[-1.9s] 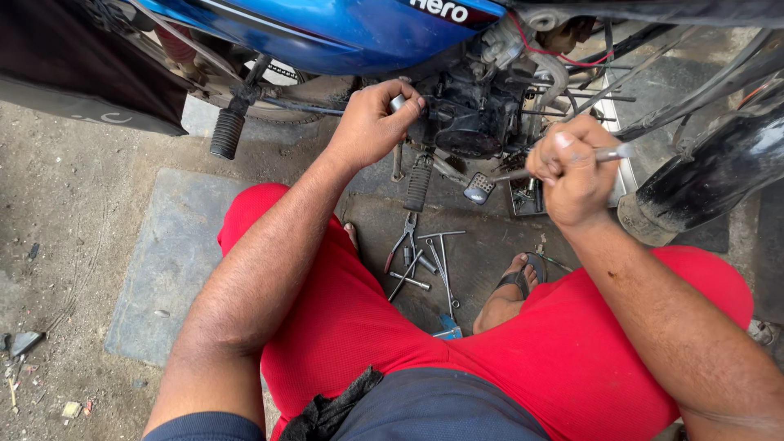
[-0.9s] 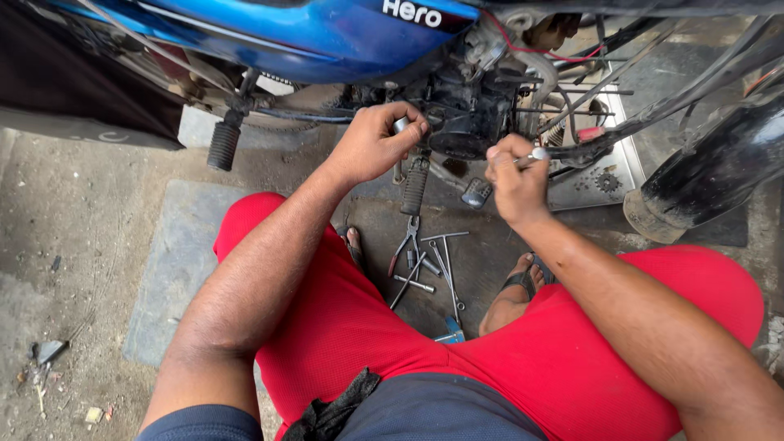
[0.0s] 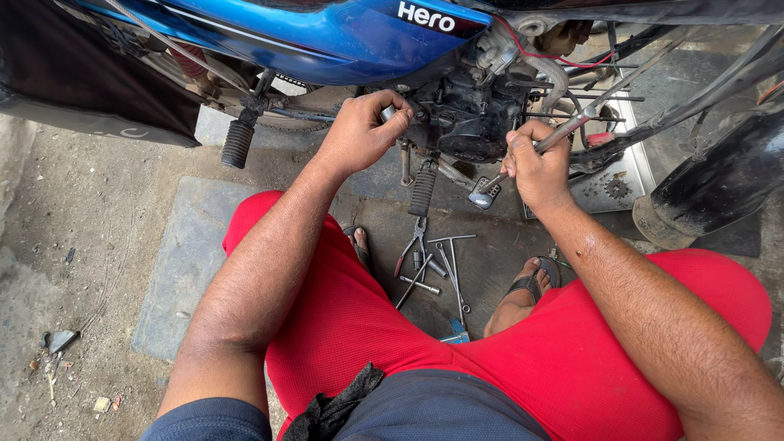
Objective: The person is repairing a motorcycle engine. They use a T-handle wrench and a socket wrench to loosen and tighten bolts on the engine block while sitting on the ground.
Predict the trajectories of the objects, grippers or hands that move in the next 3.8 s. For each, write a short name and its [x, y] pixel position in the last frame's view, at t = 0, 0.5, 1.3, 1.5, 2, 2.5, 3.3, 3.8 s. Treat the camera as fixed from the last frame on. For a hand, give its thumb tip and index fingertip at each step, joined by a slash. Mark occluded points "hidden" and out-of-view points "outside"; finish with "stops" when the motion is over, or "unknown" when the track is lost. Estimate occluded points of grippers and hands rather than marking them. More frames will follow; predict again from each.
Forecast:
sliding T-handle wrench bar: [535, 151] [491, 173] [533, 145] [520, 144] [562, 148] [557, 188] [522, 202] [521, 200]
chrome socket: [388, 113] [377, 116] [367, 137] [379, 143] [385, 132] hidden hidden hidden
left hand: [409, 113]/[407, 115] [390, 118]/[399, 110] [380, 122]/[381, 101] [391, 133]/[391, 100] [394, 120]/[403, 94] [408, 129]/[397, 85] [405, 132]/[398, 94] [414, 133]/[414, 101]
right hand: [511, 133]/[517, 153] [466, 167]/[476, 181] [515, 134]/[529, 162] [505, 142]/[520, 162] [531, 157]/[549, 167] [538, 202]/[544, 191] [520, 213]/[526, 202] [517, 214]/[522, 201]

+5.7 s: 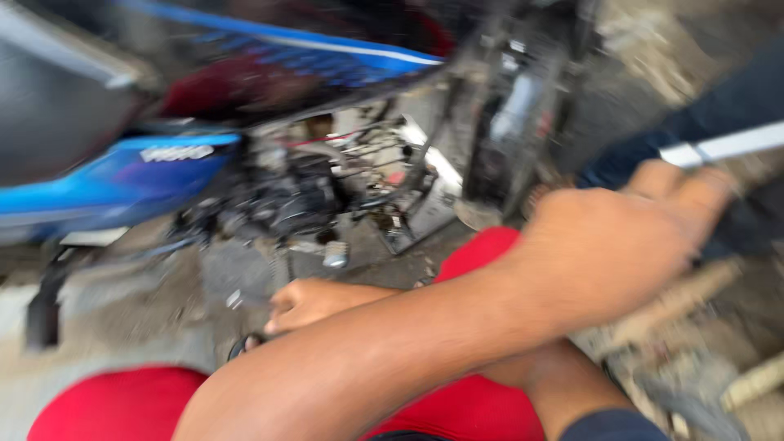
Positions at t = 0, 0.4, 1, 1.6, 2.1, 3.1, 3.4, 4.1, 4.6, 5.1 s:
sliding T-handle wrench bar: hidden [289, 265] [328, 262] [376, 258] [388, 283] [332, 317] [325, 320] [321, 336] [388, 331] [386, 327]
long chrome extension bar: [729, 146] [550, 179] [351, 215] [279, 213] [274, 290] [244, 292] [251, 293] [262, 298] [338, 270] [340, 264]
left hand: [659, 247]/[692, 199] [465, 215]/[470, 168] [354, 234]/[347, 191] [147, 243]/[187, 209] [83, 269]/[145, 204] [128, 229]/[118, 220] [153, 236]/[145, 233] [179, 229]/[200, 221] [296, 209]/[331, 214] [303, 211]/[339, 207]
right hand: [273, 321]/[282, 317] [260, 284]/[273, 295] [347, 176]/[336, 175] [345, 280]/[317, 226] [363, 311]/[329, 271] [302, 325]/[269, 289] [282, 320]/[269, 293] [285, 336]/[272, 304] [341, 319]/[339, 285] [341, 314]/[339, 279]

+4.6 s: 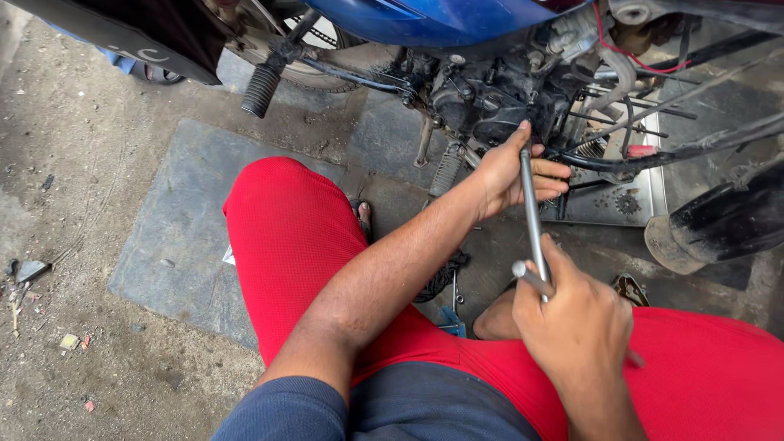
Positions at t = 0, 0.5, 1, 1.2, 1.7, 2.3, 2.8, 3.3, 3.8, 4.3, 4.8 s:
sliding T-handle wrench bar: [570, 309] [574, 305] [574, 315] [565, 288] [581, 280] [562, 273] [560, 269] [506, 289] [441, 317] [452, 259] [448, 246]
long chrome extension bar: [530, 211] [536, 206] [537, 211] [532, 199] [504, 208] [493, 194] [488, 188] [465, 198] [456, 236] [472, 191] [466, 191]
chrome socket: hidden hidden hidden hidden hidden [416, 82] [413, 96] [434, 99] [458, 164] [479, 146] [477, 143]
left hand: [520, 121]/[543, 147] [521, 127]/[554, 145] [522, 137]/[552, 161] [522, 133]/[549, 154] [465, 102]/[491, 113] [425, 80]/[448, 80] [424, 91]/[447, 96] [437, 107]/[456, 124] [471, 189]/[462, 211] [475, 224]/[471, 204] [452, 246]/[432, 243]
right hand: [528, 263]/[543, 230] [534, 260]/[550, 224] [533, 269]/[549, 233] [523, 252]/[542, 214] [570, 242]/[591, 197] [591, 228]/[595, 177] [574, 225]/[549, 205] [475, 257]/[470, 227] [414, 308]/[440, 305] [428, 249]/[448, 248] [428, 254]/[439, 238]

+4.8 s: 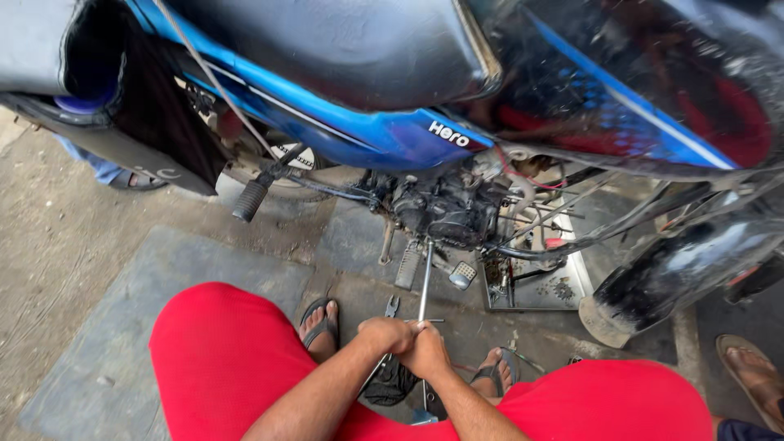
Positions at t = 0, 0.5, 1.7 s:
sliding T-handle wrench bar: [414, 337] [396, 341] [405, 355]
long chrome extension bar: [426, 284] [420, 291] [420, 304]
left hand: [418, 336]/[399, 336] [370, 330]/[365, 326] [379, 350]/[377, 345]
right hand: [396, 346]/[405, 330] [396, 346]/[400, 339] [419, 358]/[433, 378]

